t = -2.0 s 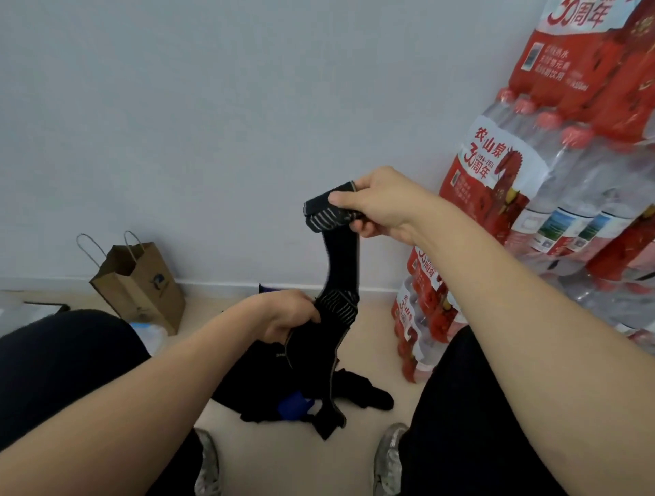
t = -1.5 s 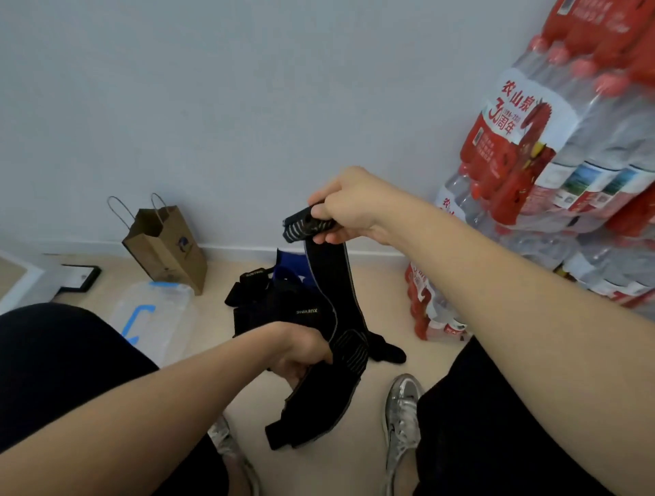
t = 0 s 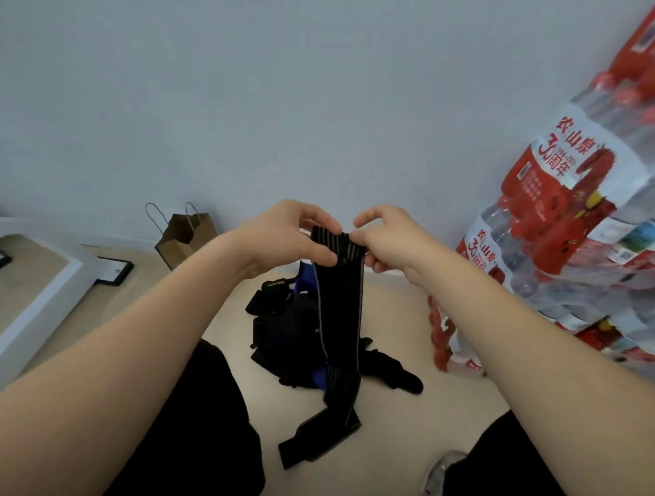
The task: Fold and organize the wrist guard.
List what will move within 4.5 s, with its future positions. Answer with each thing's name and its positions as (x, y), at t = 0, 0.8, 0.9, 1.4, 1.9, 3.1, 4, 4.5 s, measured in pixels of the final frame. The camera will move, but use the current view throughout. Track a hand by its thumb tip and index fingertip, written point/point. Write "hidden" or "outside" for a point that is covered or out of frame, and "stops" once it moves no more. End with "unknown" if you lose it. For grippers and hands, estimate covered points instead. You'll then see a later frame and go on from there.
black elastic wrap with grey edging: (339, 322) (335, 307) (337, 308) (342, 316) (340, 299) (336, 304) (336, 297) (330, 297)
left hand: (327, 263)/(335, 239) (330, 206)/(337, 220) (329, 208)/(337, 214) (333, 203)/(339, 203) (332, 211)/(339, 205) (327, 221)/(322, 215) (328, 213)/(330, 195) (325, 205)/(330, 198)
right hand: (356, 234)/(354, 228) (359, 202)/(352, 203) (356, 200)/(350, 196) (355, 204)/(346, 198) (354, 211)/(351, 201) (339, 216)/(335, 210) (337, 201)/(345, 199) (334, 211)/(348, 209)

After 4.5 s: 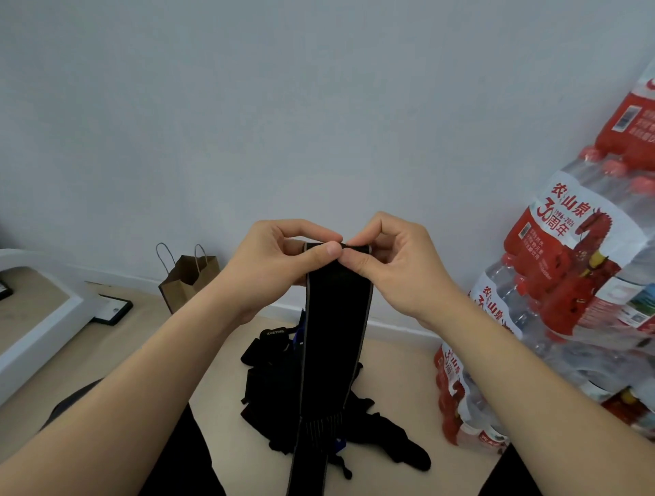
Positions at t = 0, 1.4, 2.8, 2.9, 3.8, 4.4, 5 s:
black elastic wrap with grey edging: (333, 343) (333, 335) (333, 321) (331, 316) (328, 310) (331, 302) (332, 300)
left hand: (333, 248)/(338, 242) (325, 245)/(338, 239) (326, 234)/(332, 237) (326, 225)/(336, 238) (330, 222)/(332, 255) (337, 240)/(338, 231) (327, 222)/(338, 232)
right hand: (341, 255)/(355, 254) (341, 240)/(344, 240) (349, 222)/(348, 239) (345, 230)/(343, 233) (349, 225)/(346, 232) (351, 212)/(342, 237) (348, 228)/(346, 230)

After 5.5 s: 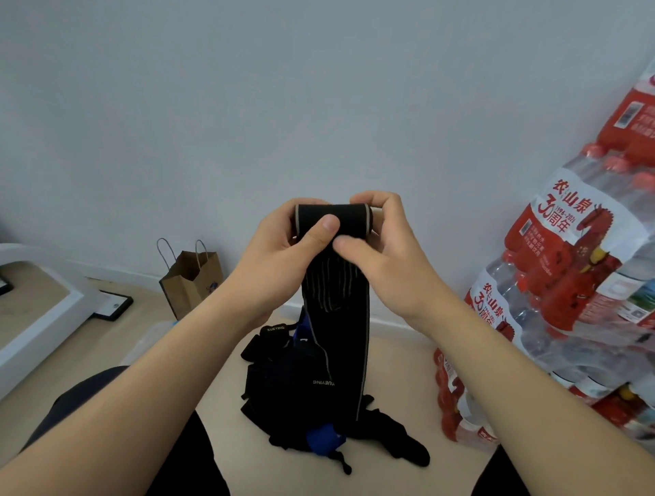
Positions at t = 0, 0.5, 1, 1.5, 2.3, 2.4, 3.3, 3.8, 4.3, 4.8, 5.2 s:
black elastic wrap with grey edging: (336, 286) (331, 285) (327, 284) (328, 281) (340, 245) (333, 243) (333, 247) (325, 247) (322, 252) (360, 239) (368, 230)
left hand: (328, 220)/(333, 215) (337, 240)/(335, 209) (326, 255)/(332, 234) (338, 247)/(336, 216) (339, 191)/(349, 206) (328, 199)/(333, 201) (337, 199)/(341, 205) (334, 204)/(332, 198) (321, 203)/(311, 202) (348, 244)/(348, 231) (355, 273)/(355, 254)
right hand: (339, 235)/(350, 208) (356, 213)/(354, 216) (341, 245)/(349, 228) (347, 233)/(344, 226) (356, 191)/(349, 187) (349, 191)/(339, 186) (348, 197)/(346, 205) (347, 209)/(343, 199) (336, 260)/(319, 210) (365, 211)/(351, 209) (374, 216)/(369, 214)

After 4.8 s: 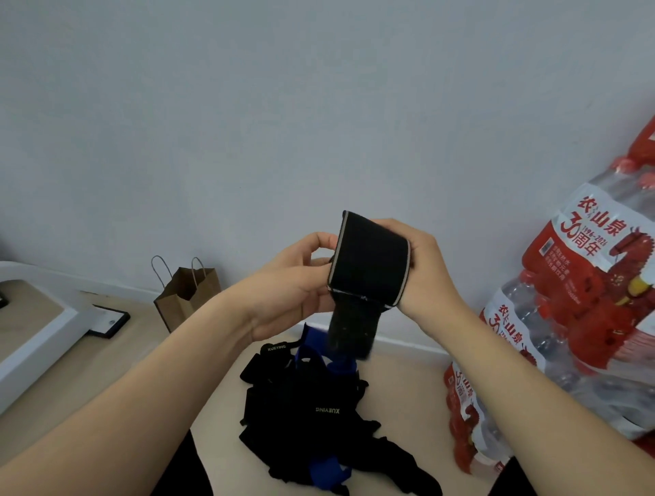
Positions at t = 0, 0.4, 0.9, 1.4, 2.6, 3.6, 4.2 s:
black elastic wrap with grey edging: (366, 268) (375, 258) (364, 269) (390, 250) (382, 259) (376, 252) (370, 256)
left hand: (353, 276)/(352, 258) (361, 310)/(360, 284) (365, 339)/(370, 299) (372, 302)/(396, 271) (382, 301)/(382, 301) (378, 306)/(355, 260) (393, 285)/(358, 227)
right hand: (372, 235)/(356, 233) (382, 241)/(377, 239) (354, 245)/(354, 251) (377, 234)/(393, 231) (401, 205)/(398, 234) (396, 221)/(387, 241) (358, 262)/(348, 258)

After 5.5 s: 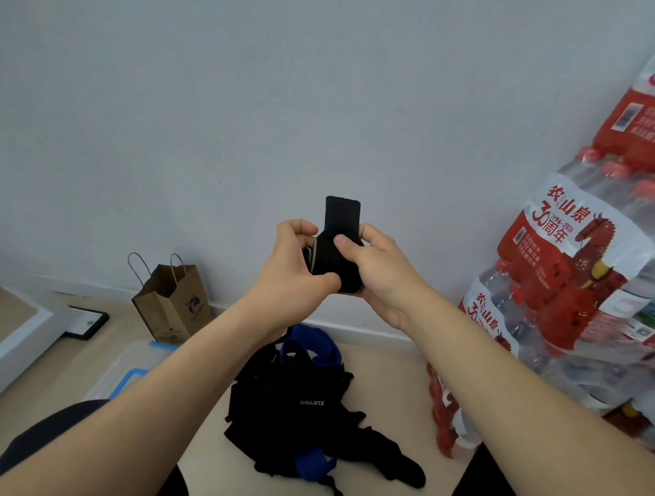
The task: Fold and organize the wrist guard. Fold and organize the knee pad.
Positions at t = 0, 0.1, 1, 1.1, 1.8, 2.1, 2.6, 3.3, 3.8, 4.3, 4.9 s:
black elastic wrap with grey edging: (334, 256) (330, 254) (330, 246) (334, 261) (320, 322) (250, 386) (186, 457) (172, 453) stops
black XUEYING guard strap: (312, 404) (312, 404) (312, 404) (312, 404) (312, 404) (312, 404) (312, 404) (312, 404) (306, 411) (292, 401) (299, 401)
left hand: (333, 279)/(315, 232) (333, 279)/(314, 229) (321, 242)/(325, 227) (323, 256)/(329, 233) (326, 326)/(316, 313) (259, 397)/(256, 375) (192, 466)/(177, 462) (276, 426)/(278, 414) (289, 448)/(289, 408) (312, 400)/(288, 402) (257, 393)/(263, 391)
right hand: (339, 239)/(331, 236) (335, 238)/(328, 233) (336, 235)/(333, 241) (334, 236)/(332, 253) (340, 318)/(316, 328) (341, 415)/(340, 408) outside (320, 386)/(332, 382) (310, 423)/(324, 396) (306, 427)/(292, 419) (351, 406)/(362, 408)

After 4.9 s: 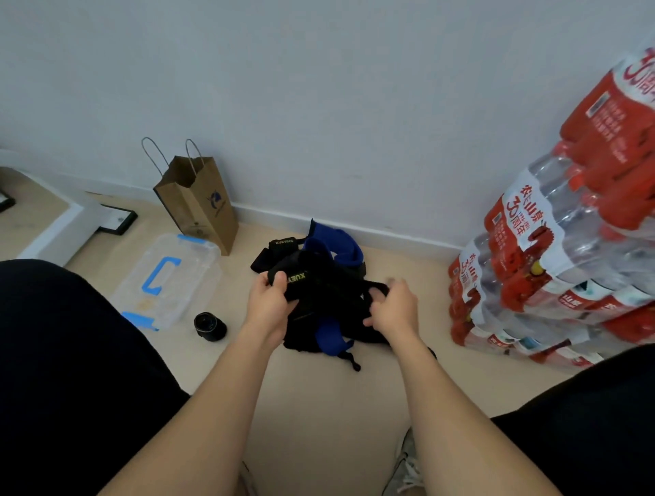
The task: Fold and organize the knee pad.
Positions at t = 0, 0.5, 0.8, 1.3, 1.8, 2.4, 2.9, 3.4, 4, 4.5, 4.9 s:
black XUEYING guard strap: (322, 286) (351, 295) (358, 352) (373, 388) (376, 378) (375, 367) (383, 327) (344, 358) (345, 357) (364, 364) (403, 305)
black XUEYING guard strap: (276, 253) (276, 253) (276, 253) (276, 253) (276, 253) (276, 253) (276, 253) (276, 253) (278, 243) (303, 206) (325, 230)
black brace with white logo: hidden hidden (329, 359) (332, 351) (328, 352) (321, 362) (325, 356) (303, 368) stops
left hand: (283, 276)/(289, 274) (323, 354)/(320, 336) (301, 351)/(319, 351) (322, 357)/(332, 341) (323, 333)/(330, 336) (322, 325)/(336, 324) (316, 342)/(323, 335) (287, 275)/(282, 264) (270, 247)/(270, 247) (313, 198)/(304, 194) (313, 261)/(331, 212)
right hand: (373, 293)/(384, 295) (399, 280)/(396, 267) (414, 365)/(415, 365) (340, 356)/(339, 353) (360, 327)/(345, 328) (374, 319)/(375, 328) (416, 290)/(414, 296) (312, 318)/(319, 304) (321, 316)/(329, 291) (351, 320)/(355, 314) (377, 267)/(369, 243)

